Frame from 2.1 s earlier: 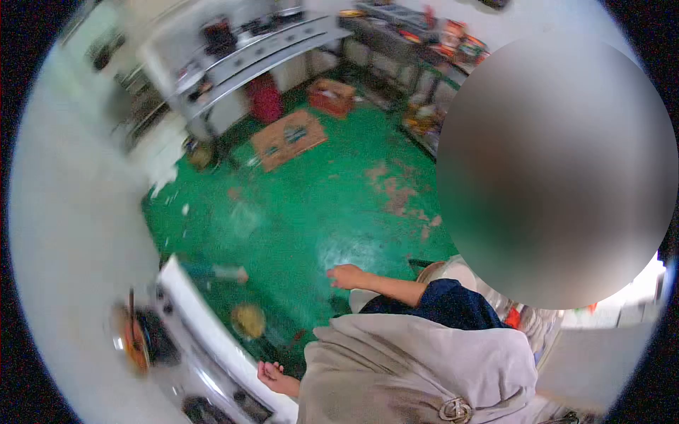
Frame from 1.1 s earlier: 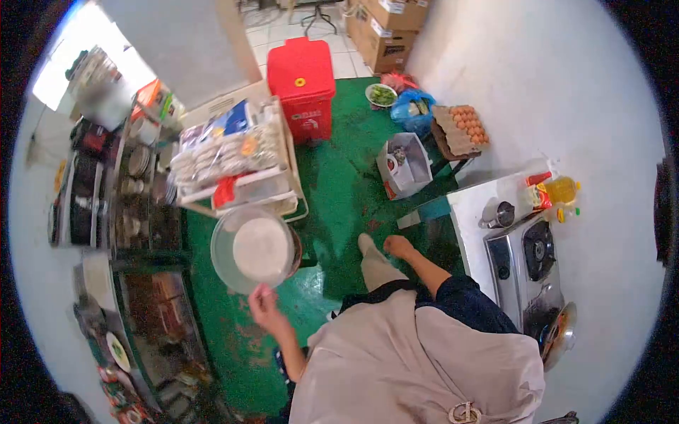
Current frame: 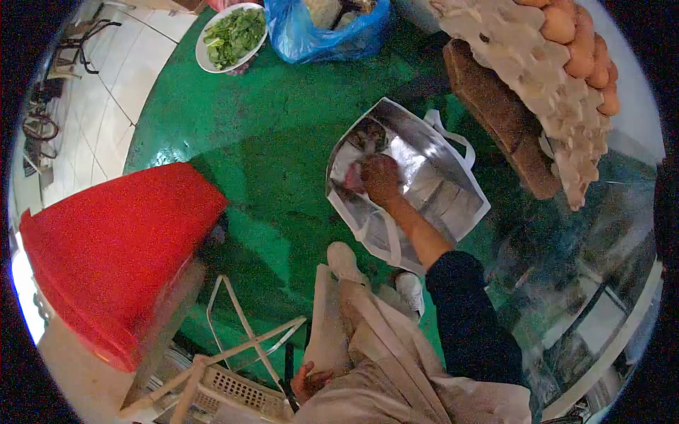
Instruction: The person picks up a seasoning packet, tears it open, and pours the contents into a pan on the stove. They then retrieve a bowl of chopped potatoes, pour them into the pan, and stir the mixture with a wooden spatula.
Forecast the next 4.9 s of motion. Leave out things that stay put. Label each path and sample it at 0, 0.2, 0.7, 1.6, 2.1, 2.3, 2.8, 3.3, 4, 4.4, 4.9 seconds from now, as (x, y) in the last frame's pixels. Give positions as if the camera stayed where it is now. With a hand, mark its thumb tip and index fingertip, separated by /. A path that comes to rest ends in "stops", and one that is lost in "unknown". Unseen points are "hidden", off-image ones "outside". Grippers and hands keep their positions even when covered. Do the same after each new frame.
left hand: (301, 366)/(307, 361) (302, 358)/(313, 358) (341, 384)/(330, 370) unknown
right hand: (364, 177)/(363, 165) (359, 180)/(363, 172) (366, 185)/(366, 179) unknown

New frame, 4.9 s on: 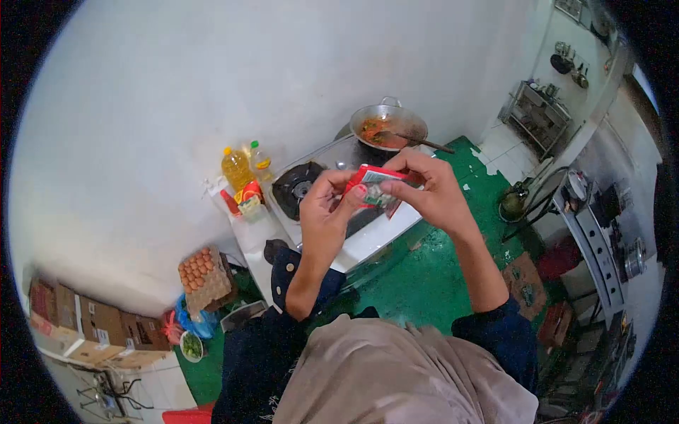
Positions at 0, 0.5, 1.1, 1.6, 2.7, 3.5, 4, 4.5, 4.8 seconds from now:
red Royco seasoning packet: (376, 188) (383, 184) (360, 196) (453, 231) (404, 144) (436, 119) (464, 153) (482, 211) (565, 279)
left hand: (354, 186)/(351, 182) (366, 176)/(369, 170) (350, 179)/(347, 175) (269, 194)/(278, 192) (392, 141)/(388, 143) (424, 109)/(409, 105) (447, 131)/(446, 124) (479, 208)/(485, 204) (554, 273)/(556, 268)
right hand: (386, 182)/(388, 174) (412, 177)/(412, 156) (366, 184)/(381, 179) (463, 223)/(469, 235) (399, 121)/(396, 128) (441, 100)/(439, 100) (461, 123)/(464, 119) (490, 204)/(488, 212) (561, 281)/(566, 275)

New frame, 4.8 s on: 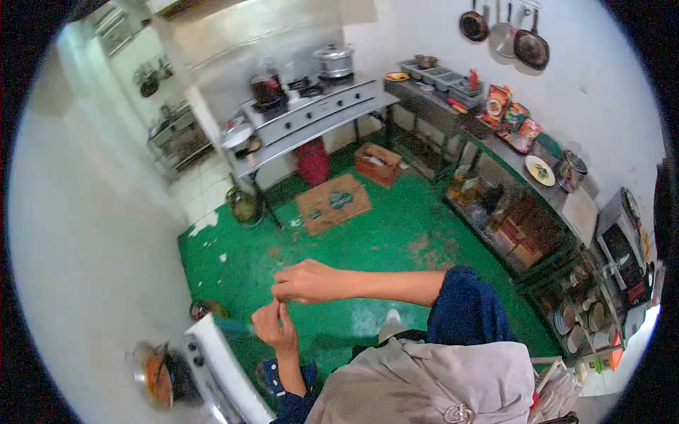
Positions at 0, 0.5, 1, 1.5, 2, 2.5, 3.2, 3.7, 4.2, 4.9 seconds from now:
red Royco seasoning packet: (291, 292) (399, 134) (402, 93) (390, 83) (385, 88) (383, 115) (381, 128) (380, 137) (378, 133) (371, 109)
dark scissors: hidden hidden (416, 57) (417, 72) (413, 70) (398, 105) (391, 120) (389, 125) (403, 95) hidden
left hand: (282, 303)/(277, 299) (398, 144)/(395, 142) (405, 93)/(403, 94) (392, 83)/(391, 84) (387, 88)/(386, 88) (382, 115)/(383, 115) (382, 127)/(382, 128) (381, 137)/(381, 137) (380, 135)/(381, 134) (375, 111)/(375, 110)
right hand: (293, 297)/(286, 290) (411, 138)/(408, 132) (421, 83)/(422, 82) (427, 86)/(428, 86) (419, 85)/(419, 87) (402, 125)/(406, 125) (396, 138)/(398, 137) (393, 140)/(393, 142) (413, 114)/(414, 115) (420, 87)/(421, 84)

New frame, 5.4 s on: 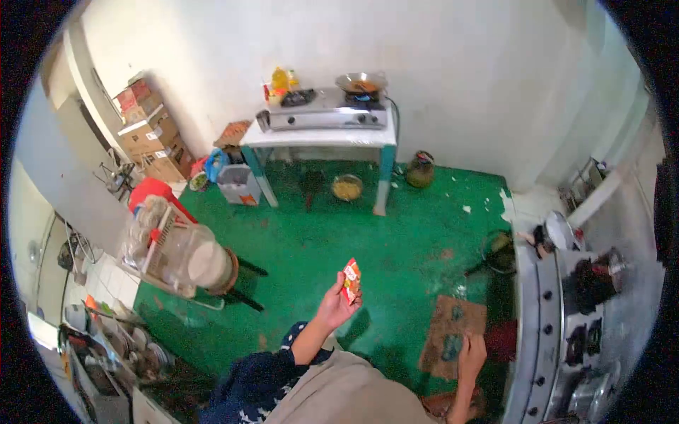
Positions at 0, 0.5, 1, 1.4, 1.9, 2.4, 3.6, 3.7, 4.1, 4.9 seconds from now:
red Royco seasoning packet: (351, 281) (271, 147) (277, 95) (289, 74) (307, 61) (332, 52) (347, 54) stops
metal spoon: hidden hidden (321, 94) (320, 97) (315, 86) (345, 53) (353, 54) stops
left hand: (338, 273)/(354, 275) (262, 147)/(276, 144) (270, 94)/(278, 94) (283, 74)/(289, 74) (301, 59)/(308, 61) (330, 51)/(334, 53) (345, 54)/(345, 55) stops
right hand: (467, 340)/(468, 336) (328, 153)/(330, 153) (322, 105)/(325, 105) (324, 103)/(326, 104) (324, 85)/(325, 85) (359, 50)/(358, 52) (366, 53)/(364, 56) stops

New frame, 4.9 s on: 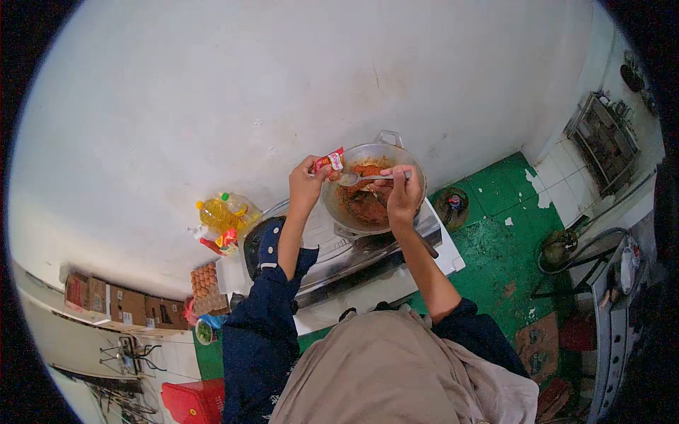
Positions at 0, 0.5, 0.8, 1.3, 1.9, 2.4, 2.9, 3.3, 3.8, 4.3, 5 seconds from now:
red Royco seasoning packet: (329, 163) (329, 166) (327, 168) (325, 166) (322, 167) (321, 168) (323, 166) (310, 163) (310, 167) (340, 154) (341, 157)
metal spoon: (364, 178) (363, 178) (362, 178) (361, 178) (359, 178) (359, 177) (360, 177) (383, 167) (396, 177) (385, 168) (378, 169)
left hand: (328, 166)/(326, 165) (331, 169)/(329, 168) (331, 167)/(331, 165) (328, 167)/(328, 165) (326, 167)/(326, 166) (325, 167)/(325, 167) (324, 167)/(326, 165) (316, 163)/(316, 162) (312, 168)/(314, 166) (344, 156)/(347, 155) (345, 158)/(347, 155)
right hand: (401, 167)/(394, 171) (397, 166)/(391, 170) (399, 166)/(390, 170) (397, 165)/(390, 169) (394, 165)/(389, 169) (394, 165)/(388, 169) (393, 164)/(388, 167) (417, 158)/(409, 159) (410, 174)/(407, 173) (423, 157)/(416, 161) (413, 157)/(405, 162)

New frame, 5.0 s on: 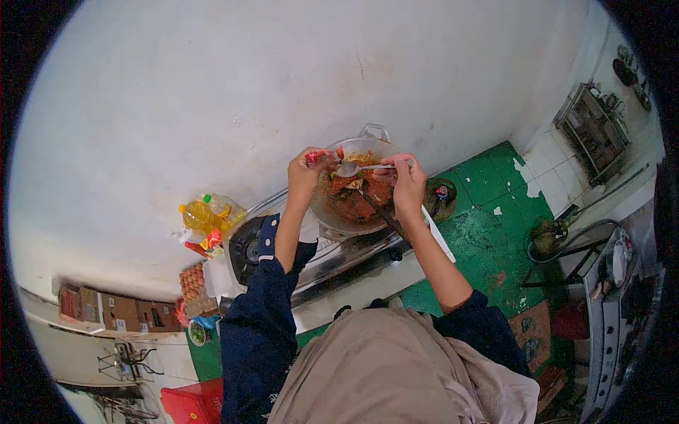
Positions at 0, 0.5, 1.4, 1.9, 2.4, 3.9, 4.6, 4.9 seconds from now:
red Royco seasoning packet: (324, 157) (314, 157) (269, 298) (236, 369) (219, 361) (257, 317) stops
metal spoon: (363, 167) (363, 169) (335, 202) (305, 245) stops
wooden-handled spatula: (384, 214) (384, 214) (384, 214) (384, 214) (372, 209) (393, 184) (382, 210) (407, 219)
left hand: (328, 158)/(330, 155) (316, 160)/(317, 158) (269, 302)/(273, 296) (238, 371)/(241, 369) (219, 364)/(221, 361) (258, 321)/(260, 316) stops
right hand: (400, 156)/(392, 161) (405, 157)/(397, 160) (372, 185)/(367, 191) (320, 258)/(321, 257) (369, 254)/(371, 236) (411, 214)/(403, 195) (412, 233)/(398, 215) (436, 244)/(424, 225)

